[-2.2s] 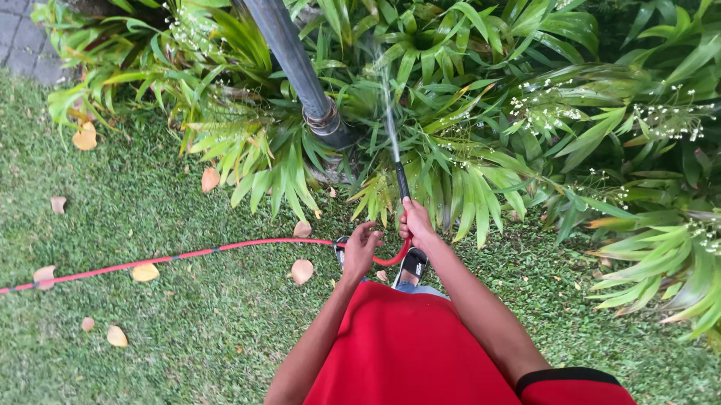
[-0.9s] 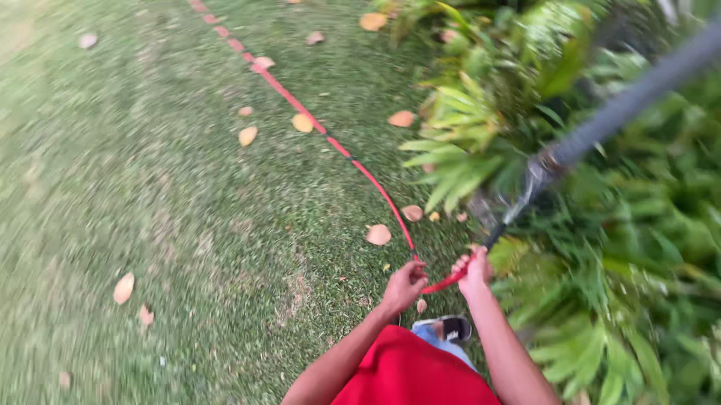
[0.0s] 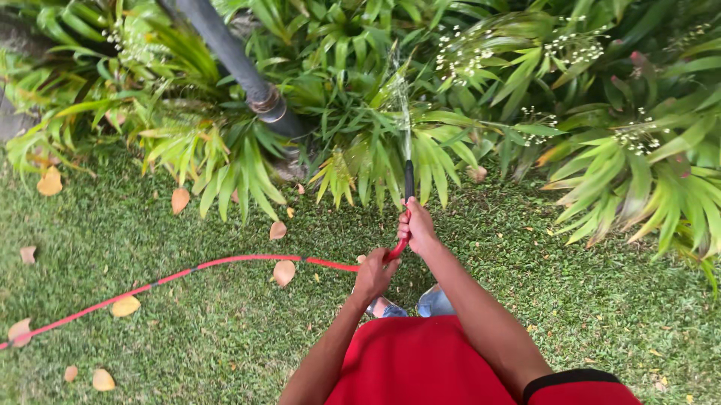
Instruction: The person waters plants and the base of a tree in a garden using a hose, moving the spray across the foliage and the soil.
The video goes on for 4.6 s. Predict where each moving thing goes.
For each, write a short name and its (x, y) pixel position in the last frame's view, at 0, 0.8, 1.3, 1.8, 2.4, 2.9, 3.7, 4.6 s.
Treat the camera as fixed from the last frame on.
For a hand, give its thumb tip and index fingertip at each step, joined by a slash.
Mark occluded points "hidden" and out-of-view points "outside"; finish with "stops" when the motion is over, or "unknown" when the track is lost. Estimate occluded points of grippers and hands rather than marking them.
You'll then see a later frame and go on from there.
red garden hose with black nozzle: (398, 250) (456, 233) (463, 232) (458, 235) (456, 233) (468, 244) (454, 252) (473, 235)
left hand: (398, 261)/(389, 255) (460, 242)/(446, 244) (466, 241)/(450, 244) (462, 243)/(449, 246) (461, 241)/(449, 240) (476, 221)/(475, 214) (456, 232)/(454, 224) (453, 249)/(439, 248)
right hand: (411, 198)/(403, 202) (465, 189)/(456, 190) (474, 188)/(463, 187) (468, 189)/(456, 188) (471, 192)/(460, 191) (497, 206)/(489, 211) (480, 208)/(474, 215) (514, 186)/(503, 187)

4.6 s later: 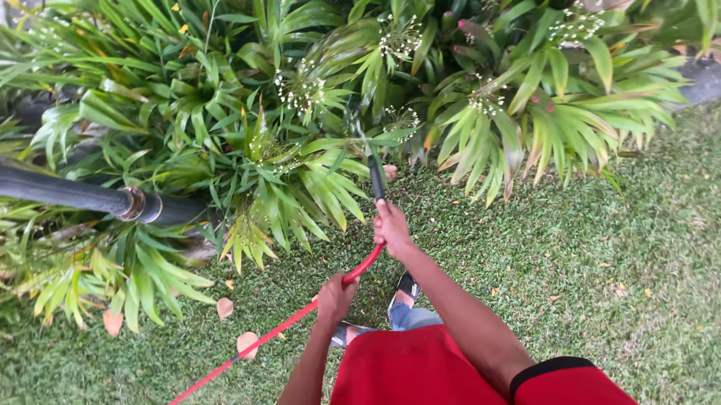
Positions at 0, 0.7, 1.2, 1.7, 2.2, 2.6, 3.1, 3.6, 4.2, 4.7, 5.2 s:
red garden hose with black nozzle: (367, 262) (461, 198) (463, 223) (459, 271) (492, 322) (557, 299) (653, 250) outside outside outside outside
left hand: (356, 282)/(346, 285) (435, 225)/(430, 228) (440, 252)/(434, 256) (437, 298)/(432, 298) (462, 342)/(455, 340) (519, 321)/(510, 322) (608, 273)/(597, 273) (680, 214)/(664, 220) outside/(717, 141) outside outside
right hand: (380, 202)/(374, 207) (502, 116)/(489, 121) (495, 148)/(483, 151) (487, 197)/(475, 200) (528, 256)/(516, 257) (607, 229)/(596, 233) (715, 172)/(700, 174) outside outside outside outside

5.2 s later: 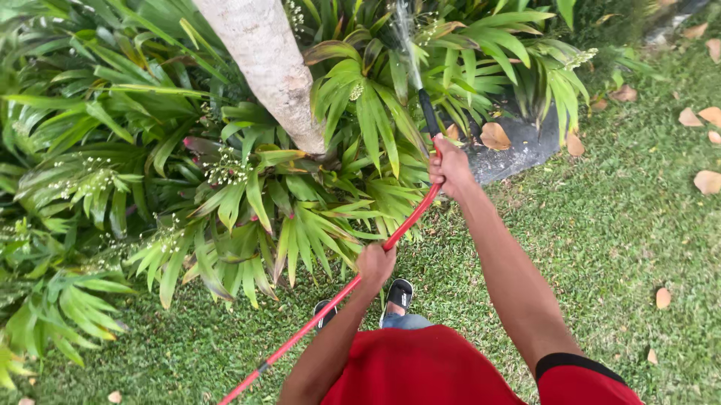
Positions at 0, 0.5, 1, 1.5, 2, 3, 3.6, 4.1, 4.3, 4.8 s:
red garden hose with black nozzle: (415, 216) (380, 255) (347, 276) (307, 311) (273, 349) (303, 361) (308, 359) (269, 383) (246, 400) outside
left hand: (392, 244)/(389, 246) (369, 275)/(363, 276) (350, 287)/(344, 288) (317, 321)/(317, 321) (288, 355)/(291, 354) (238, 387)/(241, 376) (253, 392)/(257, 380) outside outside outside
right hand: (440, 137)/(435, 145) (396, 189)/(387, 190) (347, 220)/(339, 220) (283, 265)/(278, 268) (235, 303)/(232, 308) (252, 317)/(260, 326) (254, 325)/(261, 332) (202, 362)/(212, 367) (171, 374)/(182, 378) outside

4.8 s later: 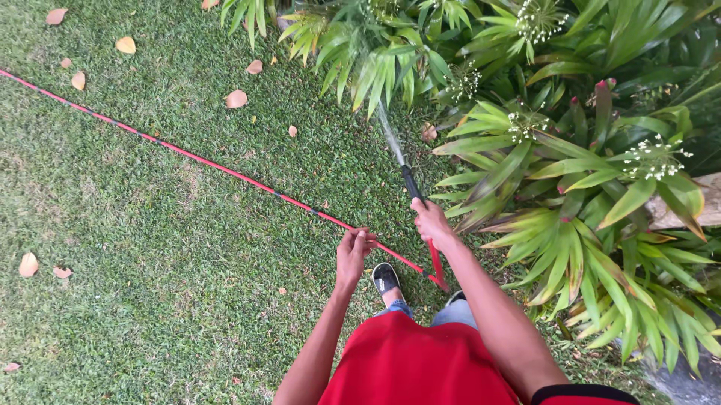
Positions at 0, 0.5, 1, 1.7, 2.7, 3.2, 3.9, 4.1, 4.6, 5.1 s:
red garden hose with black nozzle: (438, 273) (432, 246) (410, 215) (428, 204) (457, 186) (441, 178) (431, 163) (426, 158) (433, 178) (431, 200)
left hand: (360, 233)/(367, 230) (359, 221)/(365, 219) (344, 202)/(348, 197) (352, 193)/(354, 188) (394, 144)/(396, 142) (369, 139)/(375, 139) (366, 125)/(372, 125) (361, 125)/(368, 126) (362, 136)/(368, 137) (377, 147)/(383, 149)
right hand: (413, 200)/(412, 210) (412, 162)/(408, 170) (373, 134)/(368, 144) (398, 131)/(394, 141) (448, 107)/(439, 114) (438, 91)/(434, 99) (440, 62)/(436, 69) (441, 53)/(434, 61) (448, 102)/(441, 111) (435, 143)/(430, 149)

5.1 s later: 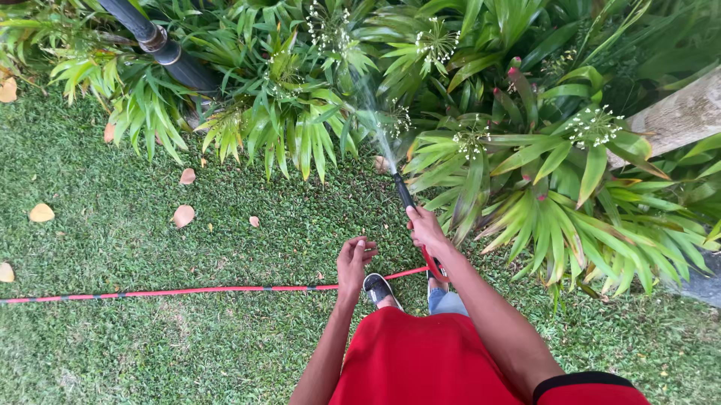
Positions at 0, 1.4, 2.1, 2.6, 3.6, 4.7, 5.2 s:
red garden hose with black nozzle: (431, 266) (520, 263) (527, 247) (523, 222) (483, 187) (426, 193) (421, 212)
left hand: (359, 243)/(365, 239) (442, 217)/(444, 216) (463, 201)/(465, 200) (459, 198)/(461, 197) (414, 188)/(417, 186) (366, 175)/(369, 174) (354, 190)/(358, 188)
right hand: (409, 210)/(407, 216) (506, 203)/(500, 204) (535, 182)/(528, 183) (543, 147)/(534, 148) (476, 120)/(467, 122) (403, 138)/(399, 143) (399, 166)/(397, 167)

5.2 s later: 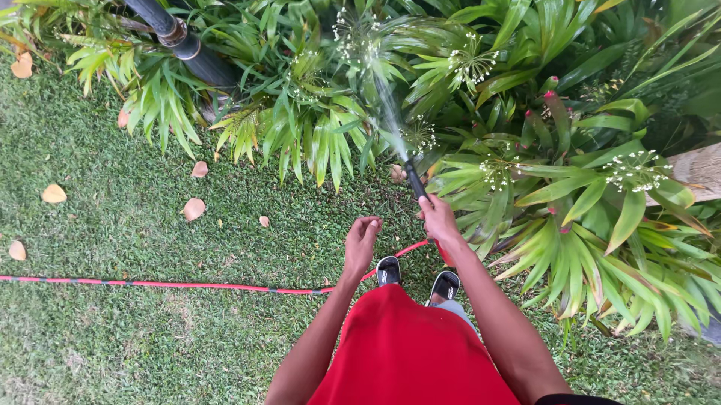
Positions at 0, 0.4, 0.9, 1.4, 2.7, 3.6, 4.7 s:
red garden hose with black nozzle: (440, 251) (414, 246) (415, 245) (425, 243) (472, 288) (500, 268) (496, 309)
left hand: (373, 223)/(377, 219) (369, 224)/(373, 220) (360, 227)/(364, 223) (374, 223)/(377, 218) (401, 229)/(407, 227) (425, 223)/(430, 223) (447, 233)/(450, 234)
right hand: (422, 200)/(420, 199) (387, 199)/(384, 196) (388, 186)/(385, 180) (402, 180)/(397, 174) (483, 235)/(476, 239) (549, 218)/(541, 216) (544, 274)/(534, 273)

